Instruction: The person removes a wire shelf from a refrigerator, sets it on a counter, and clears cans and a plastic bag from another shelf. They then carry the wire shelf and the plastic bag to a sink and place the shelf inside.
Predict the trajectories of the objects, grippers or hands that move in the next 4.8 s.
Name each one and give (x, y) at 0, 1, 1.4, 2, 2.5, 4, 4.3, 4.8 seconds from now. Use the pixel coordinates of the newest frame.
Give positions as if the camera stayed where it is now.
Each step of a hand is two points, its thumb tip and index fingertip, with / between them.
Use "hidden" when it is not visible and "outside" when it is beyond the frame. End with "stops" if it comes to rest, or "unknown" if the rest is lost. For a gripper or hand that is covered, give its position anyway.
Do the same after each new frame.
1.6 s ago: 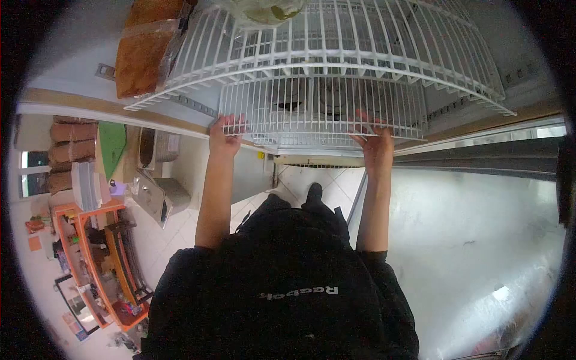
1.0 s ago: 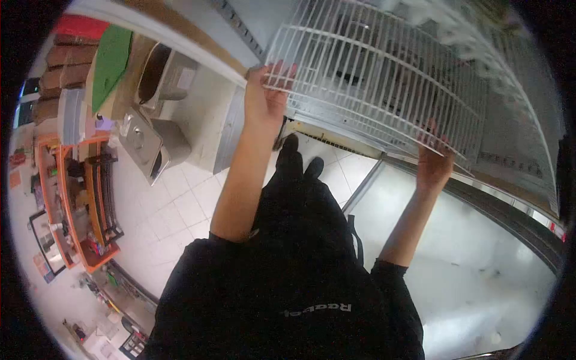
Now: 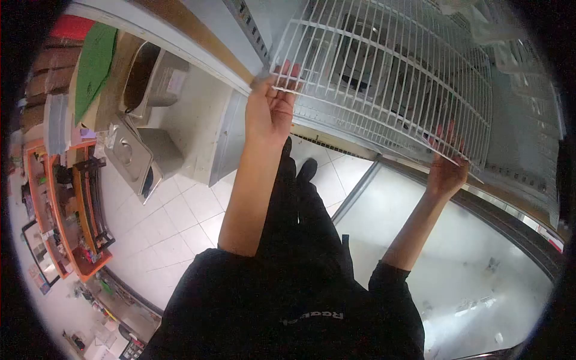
white wire shelf: (390, 74) (423, 98) (424, 101) (443, 113) (454, 111) (397, 73) (378, 64) (375, 66)
left hand: (272, 78)/(275, 68) (280, 56)/(279, 61) (277, 56)/(274, 63) (276, 64)/(278, 66) (274, 72)/(282, 66) (294, 91)/(291, 72) (294, 93)/(289, 74) (293, 95)/(288, 78)
right hand: (461, 157)/(459, 135) (470, 165)/(470, 146) (470, 167)/(464, 151) (492, 184)/(490, 167) (506, 192)/(508, 174) (472, 168)/(474, 142) (466, 164)/(470, 142) (466, 165)/(466, 146)

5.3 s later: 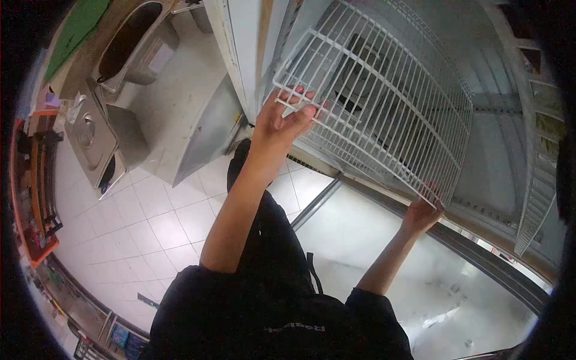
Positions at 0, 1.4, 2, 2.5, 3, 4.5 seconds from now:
white wire shelf: (383, 99) (366, 102) (381, 100) (384, 108) (371, 107) (397, 128)
left hand: (308, 108)/(300, 91) (304, 116)/(301, 93) (295, 111)/(294, 95) (302, 113)/(296, 95) (307, 116)/(299, 97) (328, 169)/(316, 169)

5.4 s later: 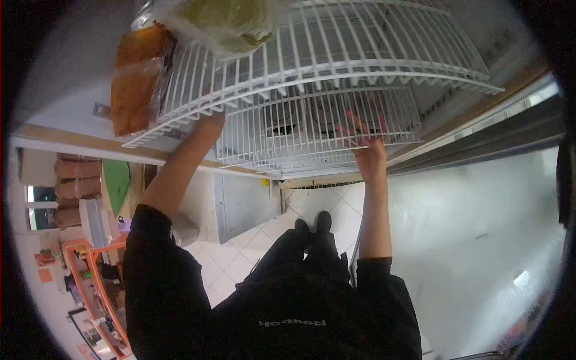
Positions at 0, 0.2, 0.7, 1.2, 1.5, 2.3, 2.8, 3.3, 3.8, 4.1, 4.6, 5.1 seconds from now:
white wire shelf: (315, 121) (317, 120) (322, 119) (317, 111) (310, 117) (306, 113) (308, 118) (304, 116) (303, 116) (303, 116) (326, 129) (329, 180)
left hand: (224, 109)/(220, 97) (217, 115)/(217, 101) (218, 118)/(218, 110) (216, 135)/(213, 118) (216, 137)/(213, 125) (226, 128)/(225, 129) (229, 132)/(228, 130) (225, 130)/(221, 126) (225, 133)/(223, 128) (226, 141)/(218, 138) (240, 162)/(232, 155) (241, 192)/(242, 190)
right hand: (369, 140)/(379, 115) (367, 140)/(376, 113) (392, 130)/(400, 106) (391, 125)/(414, 95) (391, 129)/(408, 95) (390, 131)/(406, 103) (397, 129)/(403, 103) (394, 130)/(405, 103) (405, 118)/(412, 93) (415, 121)/(414, 94) (422, 164)/(439, 127) (376, 281)/(436, 239)

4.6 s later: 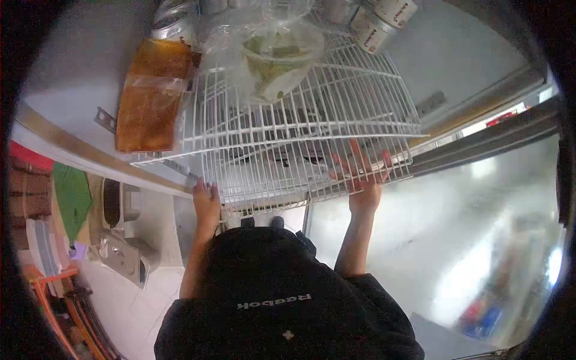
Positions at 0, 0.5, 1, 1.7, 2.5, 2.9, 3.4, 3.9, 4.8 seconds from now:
white wire shelf: (301, 157) (291, 223) (288, 343) outside outside outside outside outside (469, 328)
glass refrigerator door: (441, 234) (441, 234) (441, 234) (441, 234) (441, 234) (441, 234) (441, 234) (441, 234) (411, 264)
left hand: (214, 184)/(204, 178) (213, 213)/(211, 211) (208, 265)/(208, 260) (203, 284)/(203, 277) (174, 301)/(180, 297) (184, 303)/(183, 299) (250, 333)/(248, 322) (317, 355)/(320, 346) (339, 312)/(335, 301)
right hand: (375, 179)/(382, 156) (360, 254)/(389, 222) (355, 326)/(380, 297) (313, 349)/(345, 327) (287, 332)/(303, 321) (280, 328)/(294, 323) (303, 347)/(308, 345) outside/(364, 359) (448, 336)/(449, 332)

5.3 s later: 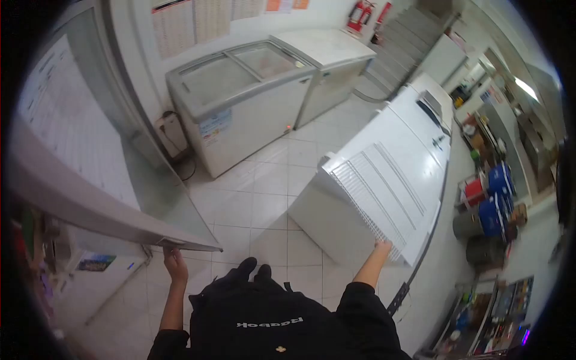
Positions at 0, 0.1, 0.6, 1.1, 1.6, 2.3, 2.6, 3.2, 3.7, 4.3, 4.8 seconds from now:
white wire shelf: (380, 198) (383, 197) (370, 210) (370, 210) hidden hidden hidden hidden hidden hidden hidden
glass refrigerator door: (99, 153) (97, 162) (75, 156) (182, 106) (181, 124) (34, 212) stops
lidded steel food pan: (114, 134) (114, 134) (114, 134) (114, 134) (114, 134) (114, 134) (121, 136) (123, 139) (103, 182) (57, 227) (55, 225)
left hand: (174, 248)/(173, 243) (182, 246)/(181, 241) (203, 246)/(199, 234) (111, 262)/(112, 257) (88, 225)/(90, 222) (76, 196)/(81, 195) (66, 250)/(72, 248) (59, 270)/(62, 270) (51, 278)/(57, 275) (41, 248)/(37, 261) (40, 247)/(36, 260)
right hand: (391, 236)/(389, 235) (393, 235)/(390, 234) (306, 223)/(304, 224) (232, 236)/(231, 236) (186, 217)/(189, 222) (126, 148)/(126, 148) (128, 146)/(128, 145) (137, 148)/(135, 148) (117, 189)/(118, 191) (66, 236)/(66, 234) (61, 231)/(62, 230)

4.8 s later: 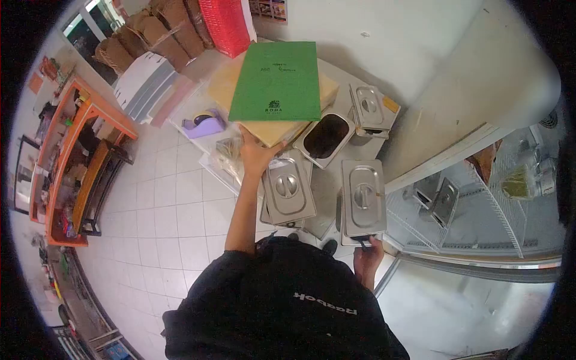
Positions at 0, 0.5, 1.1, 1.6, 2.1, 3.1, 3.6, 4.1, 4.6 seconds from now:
lidded steel food pan: (363, 200) (361, 195) (347, 183) stops
lidded steel food pan with label: (287, 188) (287, 188) (287, 188) (287, 188) (287, 188) (287, 188) (286, 185) (269, 165) (265, 110)
wrapped yellow stack with green folder on top: (275, 85) (276, 85) (269, 81) (266, 81) (265, 84) (259, 62) (256, 51) stops
left hand: (283, 143)/(240, 126) (283, 143)/(239, 123) (259, 130)/(228, 106) (252, 125)/(224, 101) (254, 120)/(219, 100) unknown
right hand: (373, 237)/(371, 231) (371, 231)/(369, 230) (349, 218)/(352, 211) (376, 199)/(383, 192) (302, 103)/(302, 67) unknown

